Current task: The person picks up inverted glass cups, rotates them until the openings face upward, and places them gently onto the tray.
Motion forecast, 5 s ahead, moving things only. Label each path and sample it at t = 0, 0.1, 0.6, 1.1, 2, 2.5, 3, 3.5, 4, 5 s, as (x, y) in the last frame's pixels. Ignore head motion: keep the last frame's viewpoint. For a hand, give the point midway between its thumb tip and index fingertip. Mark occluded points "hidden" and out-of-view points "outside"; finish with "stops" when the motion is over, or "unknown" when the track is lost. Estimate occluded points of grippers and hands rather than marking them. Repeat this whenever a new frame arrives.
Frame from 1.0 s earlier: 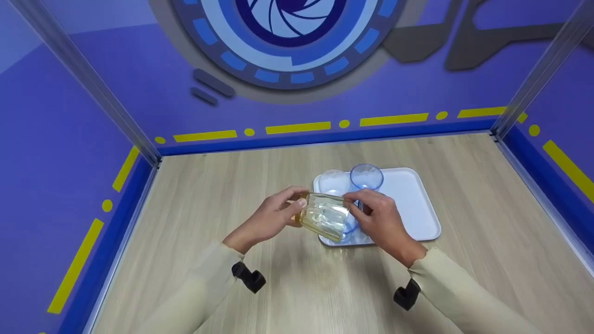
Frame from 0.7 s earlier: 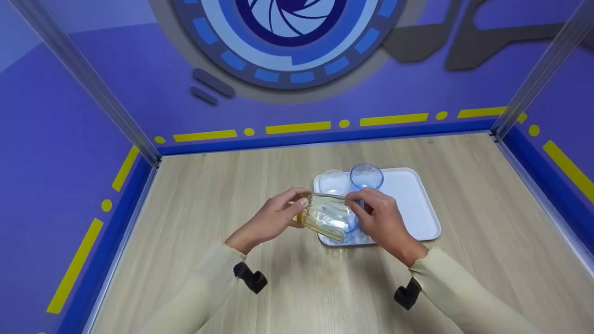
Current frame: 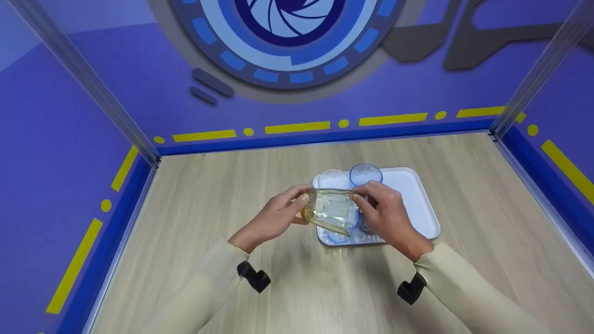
yellow glass cup: (329, 210) (331, 209) (337, 204) (350, 198) (372, 182) (382, 179) (388, 177) (396, 177) (403, 176) (410, 174)
left hand: (316, 195) (316, 195) (318, 194) (318, 197) (319, 200) (322, 203) (322, 207) (324, 210) (323, 211) (321, 214)
right hand: (355, 200) (356, 200) (363, 195) (373, 187) (397, 175) (407, 172) (413, 171) (420, 171) (426, 172) (433, 175)

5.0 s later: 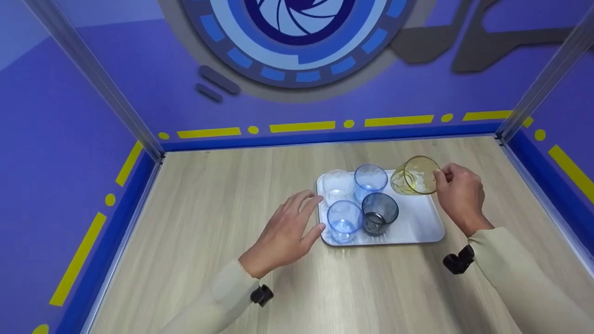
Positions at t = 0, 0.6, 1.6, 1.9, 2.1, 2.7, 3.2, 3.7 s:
yellow glass cup: (416, 176) (415, 177) (415, 181) (414, 184) (411, 185) (408, 190) stops
right hand: (439, 178) (438, 180) (439, 185) (437, 188) (434, 189) (431, 192) (428, 194) (427, 195)

